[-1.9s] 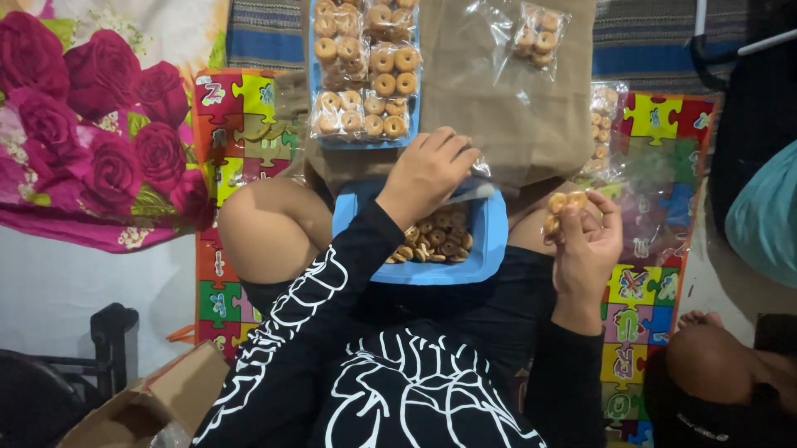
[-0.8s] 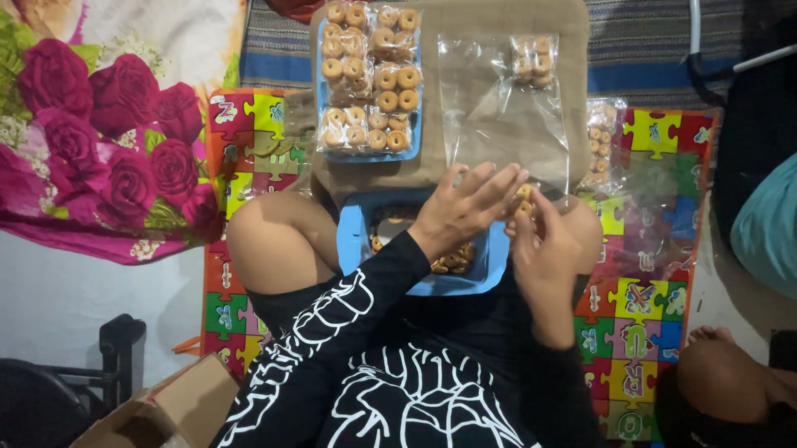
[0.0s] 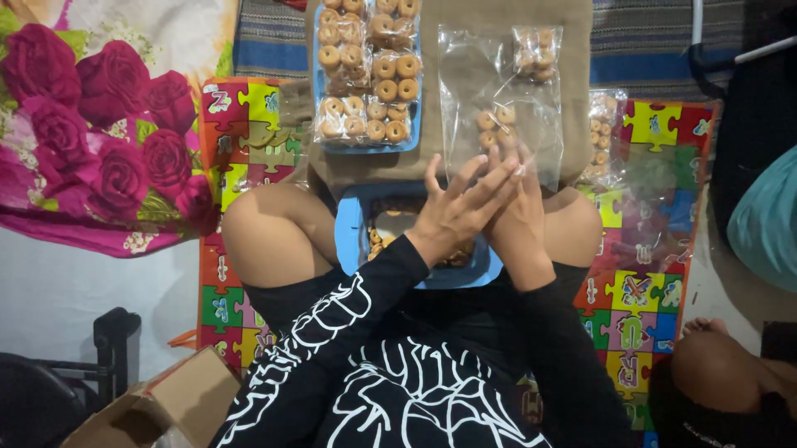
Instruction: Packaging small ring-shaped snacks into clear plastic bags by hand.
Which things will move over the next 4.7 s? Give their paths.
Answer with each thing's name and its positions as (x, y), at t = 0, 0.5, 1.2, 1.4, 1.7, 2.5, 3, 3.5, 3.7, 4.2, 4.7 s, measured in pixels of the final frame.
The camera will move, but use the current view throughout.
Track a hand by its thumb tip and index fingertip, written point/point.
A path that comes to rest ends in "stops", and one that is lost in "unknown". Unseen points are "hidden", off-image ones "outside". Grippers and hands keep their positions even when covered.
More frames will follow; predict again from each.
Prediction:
large clear plastic bag: (501, 102) (499, 100) (493, 101) (490, 98) (490, 99) (490, 103) (494, 107) (496, 108) (488, 113) stops
small packet of ring snacks: (496, 126) (491, 100) (479, 74) (476, 69) (480, 65) (477, 51) (484, 41) (488, 45) (470, 55) stops
small packet of ring snacks: (395, 17) (395, 17) (395, 17) (395, 17) (395, 17) (395, 17) (395, 17) (395, 17) (395, 17) (403, 26) (501, 213)
left hand: (486, 191)/(517, 175) (476, 187)/(508, 168) (452, 190)/(495, 162) (453, 195)/(495, 164) (454, 192)/(491, 161) (444, 197)/(486, 163) (483, 75)/(496, 50) (473, 89)/(498, 64) (459, 62)/(488, 30) (406, 24)/(402, 16) (515, 203)/(519, 165)
right hand: (507, 169)/(519, 148) (476, 141)/(483, 111) (461, 131)/(471, 104) (459, 128)/(471, 86) (466, 117)/(488, 85) (455, 111)/(473, 68) (478, 118)/(483, 100) (478, 191)/(478, 147) (475, 228)/(471, 199) (498, 259)/(494, 242) (504, 246)/(506, 237)

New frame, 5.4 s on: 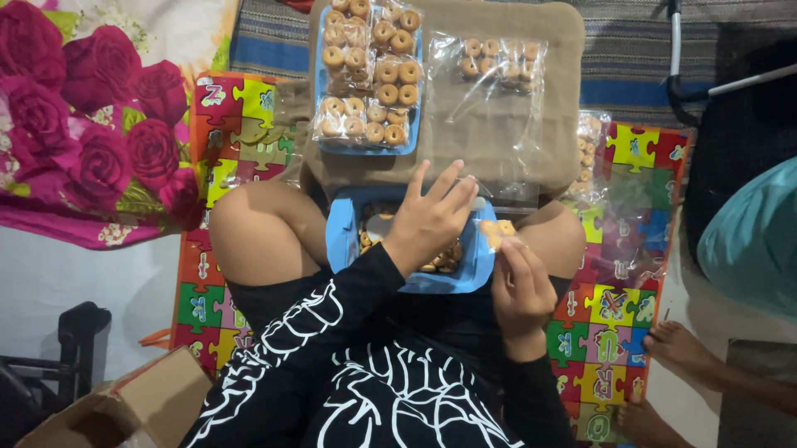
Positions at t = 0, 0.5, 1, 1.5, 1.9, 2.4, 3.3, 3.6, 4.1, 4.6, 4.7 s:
small packet of ring snacks: (497, 234) (490, 170) (486, 105) (482, 92) (482, 82) (482, 65) (501, 98) (497, 78) (494, 83) (488, 75) (492, 73)
left hand: (467, 199)/(473, 191) (470, 195)/(492, 183) (469, 193)/(493, 182) (463, 192)/(488, 177) (464, 195)/(488, 177) (448, 186)/(478, 165) (451, 218)/(495, 190) (449, 216)/(496, 192) (453, 217)/(495, 194) (460, 222)/(495, 193) (472, 189)/(488, 160)
right hand: (499, 246)/(501, 242) (466, 207)/(475, 195) (446, 156)/(470, 127) (442, 144)/(470, 109) (481, 194)/(478, 172) (442, 121)/(466, 83) (478, 134)/(492, 116) (472, 125)/(497, 95) (471, 124)/(494, 98) (471, 122)/(486, 87) (472, 124)/(487, 88)

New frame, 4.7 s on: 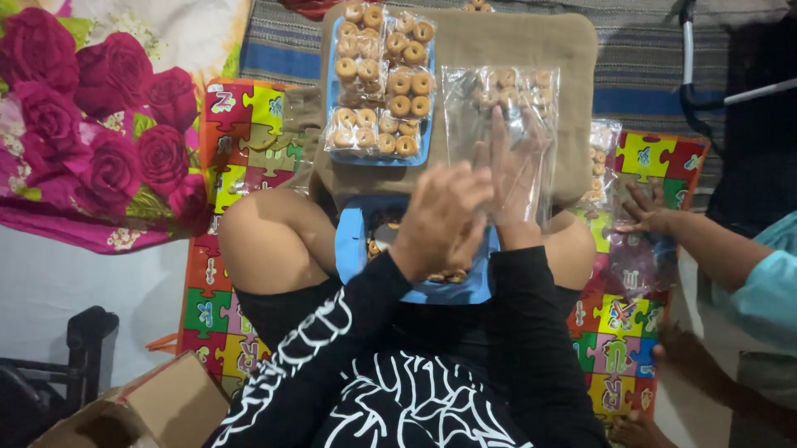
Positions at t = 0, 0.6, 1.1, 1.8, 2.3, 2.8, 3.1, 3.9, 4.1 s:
small packet of ring snacks: (410, 39) (410, 39) (410, 39) (412, 46) (428, 34) (432, 26) (439, 23) (531, 178) (529, 213)
left hand: (482, 211)/(498, 183) (498, 109)/(501, 114) (494, 112)/(500, 107) (393, 24)/(408, 19) (420, 36)/(432, 9) (431, 28)/(434, 3) (439, 33)/(437, 10) (521, 177)/(542, 144) (506, 214)/(509, 185)
right hand: (481, 143)/(497, 108) (478, 167)/(492, 132) (480, 195)/(498, 157) (514, 308)/(508, 295) (539, 301)/(526, 290) (527, 200)/(530, 150) (522, 189)/(525, 136) (503, 192)/(523, 171) (515, 218)/(524, 210)

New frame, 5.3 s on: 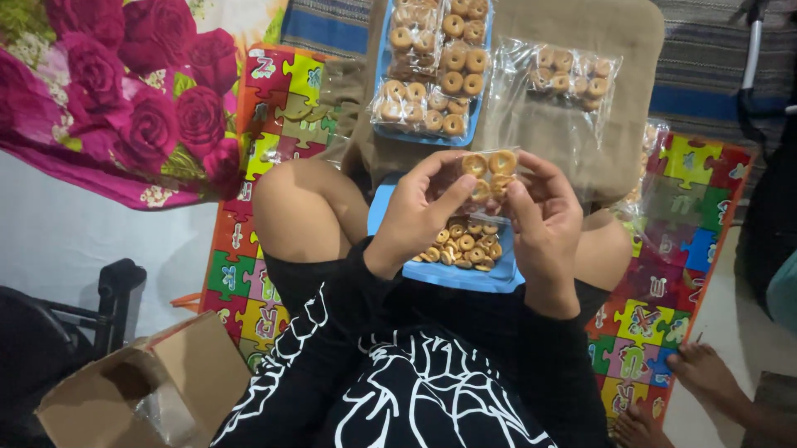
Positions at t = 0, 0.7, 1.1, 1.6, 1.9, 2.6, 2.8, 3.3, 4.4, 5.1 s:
large clear plastic bag: (548, 118) (548, 118) (548, 118) (548, 118) (548, 118) (552, 136) (555, 137) (546, 139) (551, 130) (545, 125)
small packet of ring snacks: (488, 177) (493, 195) (497, 188) (489, 188) (503, 188) (591, 260) (559, 261) (576, 263) (537, 135) (528, 120)
left hand: (471, 179)/(473, 158) (474, 207)/(483, 212) (466, 197)/(466, 150) (473, 190)/(468, 158) (489, 191)/(481, 158) (511, 201)/(512, 190) (519, 206)/(512, 192) (517, 203)/(517, 196) (531, 189)/(538, 186) (506, 197)/(520, 175)
right hand: (516, 183)/(524, 153) (534, 209)/(527, 186) (507, 207)/(545, 167) (576, 162)/(582, 134) (575, 173)/(570, 138) (603, 269)/(602, 273) (557, 272)/(566, 260) (577, 272)/(584, 265) (506, 184)/(512, 175) (508, 171)/(501, 144)

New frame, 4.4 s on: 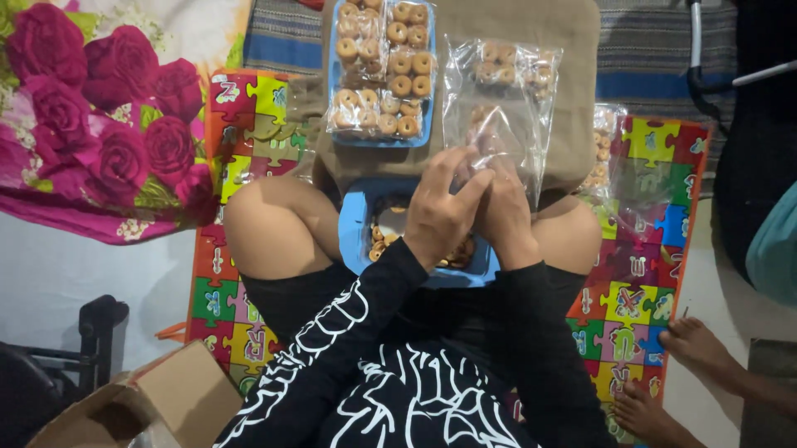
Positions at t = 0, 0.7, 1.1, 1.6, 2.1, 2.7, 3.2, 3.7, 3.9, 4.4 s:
large clear plastic bag: (498, 118) (494, 115) (490, 111) (515, 123) (522, 127) (522, 122) (522, 120) stops
small packet of ring snacks: (486, 124) (481, 113) (477, 97) (502, 138) (502, 132) (491, 91) (496, 93) (489, 80) (489, 80) (494, 73)
left hand: (482, 175)/(487, 171) (458, 184)/(468, 162) (430, 192)/(451, 161) (471, 212)/(483, 167) (477, 173)/(479, 144) (468, 168)/(478, 138) (469, 167)/(479, 136) stops
right hand: (463, 175)/(468, 165) (469, 164)/(459, 139) (455, 155)/(456, 112) (501, 159)/(500, 146) (503, 154)/(500, 141) (492, 135)/(498, 93) (492, 135)/(503, 112) (487, 122)/(499, 88) (490, 137)/(491, 118) (492, 123)/(502, 86)

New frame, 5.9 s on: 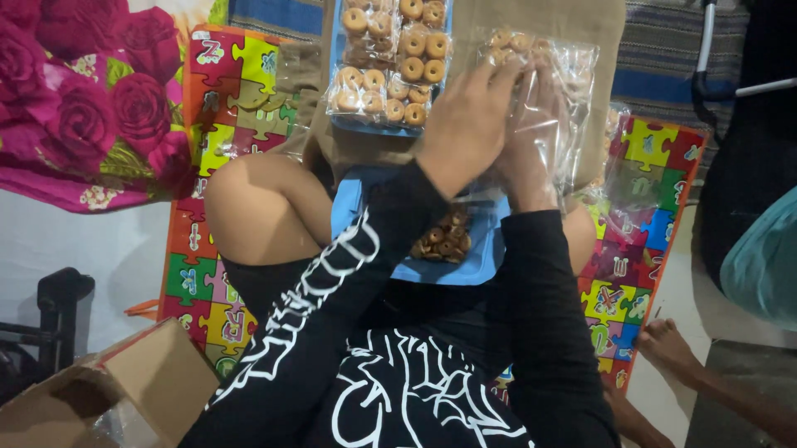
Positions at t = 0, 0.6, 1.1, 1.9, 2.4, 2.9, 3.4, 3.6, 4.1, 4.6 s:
small packet of ring snacks: (423, 57) (423, 57) (423, 57) (428, 57) (431, 56) (454, 66) (489, 213) (500, 304) (531, 275) (555, 253)
left hand: (509, 106)/(516, 66) (530, 47)/(534, 41) (519, 47)/(532, 45) (439, 60)/(448, 2) (423, 59)/(427, 28) (470, 87)/(462, 66) (487, 220)/(482, 201) (393, 191)/(416, 185) (412, 227)/(414, 216) (499, 208)/(509, 191)
right hand: (497, 106)/(525, 75) (507, 111)/(526, 87) (493, 144)/(520, 95) (522, 285)/(514, 270) (514, 287)/(509, 274) (516, 290)/(511, 279) (501, 237)/(513, 215) (495, 278)/(480, 282) (553, 72)/(524, 53) (562, 257)/(547, 242)

